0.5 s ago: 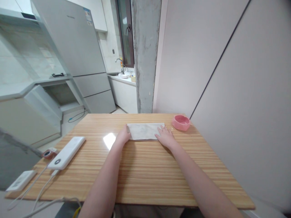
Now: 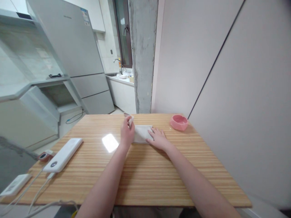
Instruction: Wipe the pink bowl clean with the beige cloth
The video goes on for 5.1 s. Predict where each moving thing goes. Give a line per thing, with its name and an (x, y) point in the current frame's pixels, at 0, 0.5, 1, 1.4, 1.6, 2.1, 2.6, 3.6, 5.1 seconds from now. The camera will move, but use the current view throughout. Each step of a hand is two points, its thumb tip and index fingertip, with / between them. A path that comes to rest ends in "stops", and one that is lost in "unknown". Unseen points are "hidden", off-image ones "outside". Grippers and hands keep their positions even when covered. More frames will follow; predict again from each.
pink bowl: (179, 122) (179, 122) (179, 122) (179, 122) (179, 122) (179, 122) (179, 122) (179, 122) (99, 127)
beige cloth: (141, 133) (141, 133) (153, 141) (194, 151) (197, 151) stops
left hand: (132, 124)/(132, 118) (150, 139)/(152, 132) (135, 125)/(138, 130) (146, 133)/(143, 135) (146, 135)/(142, 138) (144, 137)/(147, 137) (144, 136)/(147, 137) (145, 136)/(143, 139) (105, 131)/(101, 129)
right hand: (147, 139)/(148, 131) (154, 131)/(152, 126) (148, 145)/(153, 144) (189, 148)/(192, 151) (158, 135)/(157, 135) (141, 133)/(138, 133) (141, 132)/(138, 133) (159, 124)/(161, 118) (178, 143)/(179, 142)

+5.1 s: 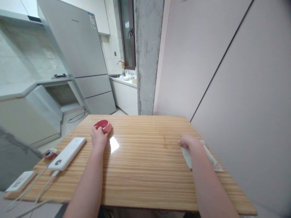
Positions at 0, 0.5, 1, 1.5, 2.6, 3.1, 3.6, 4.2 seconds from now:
pink bowl: (103, 127) (103, 128) (103, 128) (103, 128) (103, 128) (103, 128) (104, 127) (146, 126)
beige cloth: (202, 155) (143, 147) (136, 147) (91, 151) stops
left hand: (108, 131)/(104, 129) (127, 129)/(123, 123) (138, 157)/(140, 145) (110, 143)/(108, 143) (151, 135)/(155, 133) (152, 135)/(156, 134) (111, 125)/(107, 125) (147, 132)/(145, 132)
right hand: (181, 145)/(182, 144) (149, 130)/(150, 132) (153, 131)/(154, 133) (152, 133)/(152, 135) (149, 132)/(147, 133) (149, 132)/(148, 133) (149, 131)/(146, 137) (155, 127)/(155, 122)

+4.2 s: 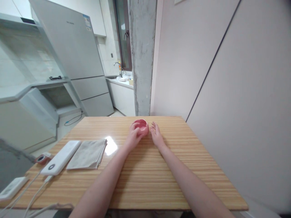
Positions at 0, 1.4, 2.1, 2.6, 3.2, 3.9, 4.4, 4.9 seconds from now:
pink bowl: (141, 128) (144, 132) (144, 133) (141, 129) stops
beige cloth: (88, 154) (124, 158) (147, 130) (148, 131) (146, 132) stops
left hand: (142, 133)/(141, 134) (127, 145)/(128, 133) (142, 131)/(142, 130) (143, 129)/(137, 125) (142, 129)/(136, 124) (142, 129)/(133, 123) (141, 129)/(132, 122) (140, 132)/(137, 121)
right hand: (151, 128)/(151, 123) (146, 131)/(147, 123) (146, 136)/(144, 134) (143, 139)/(141, 133) (142, 137)/(139, 135) stops

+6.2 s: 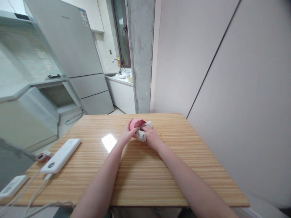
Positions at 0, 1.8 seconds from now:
beige cloth: (144, 133) (148, 128)
left hand: (139, 127)/(133, 119) (133, 121)/(143, 125)
right hand: (141, 136)/(138, 134) (145, 133)/(143, 127)

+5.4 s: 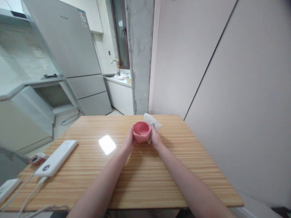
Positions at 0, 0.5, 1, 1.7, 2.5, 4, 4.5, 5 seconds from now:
pink bowl: (142, 132) (140, 131) (142, 132) (137, 129) (143, 131) (141, 131) (133, 127) (142, 126)
beige cloth: (152, 124) (152, 124) (152, 124) (149, 127) (155, 123) (149, 139) (141, 142) (141, 147)
left hand: (134, 124)/(139, 125) (136, 127)/(139, 126) (136, 126)/(137, 125) (133, 125)/(133, 125) (139, 128)/(141, 128) (135, 126)/(135, 126) (125, 123)/(127, 122) unknown

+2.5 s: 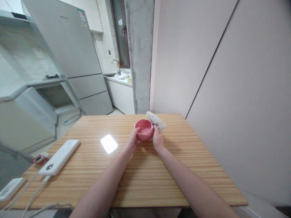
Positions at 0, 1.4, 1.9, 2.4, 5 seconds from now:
pink bowl: (144, 130) (143, 130) (134, 126) (144, 125) (177, 122)
beige cloth: (156, 122) (150, 138) (142, 141) (143, 147) (142, 132)
left hand: (140, 127)/(143, 127) (137, 125)/(136, 126) (127, 122)/(128, 121) unknown
right hand: (156, 124)/(152, 125) (149, 128)/(147, 128) (143, 130)/(141, 131) (142, 135)/(146, 130) (160, 132)/(160, 131)

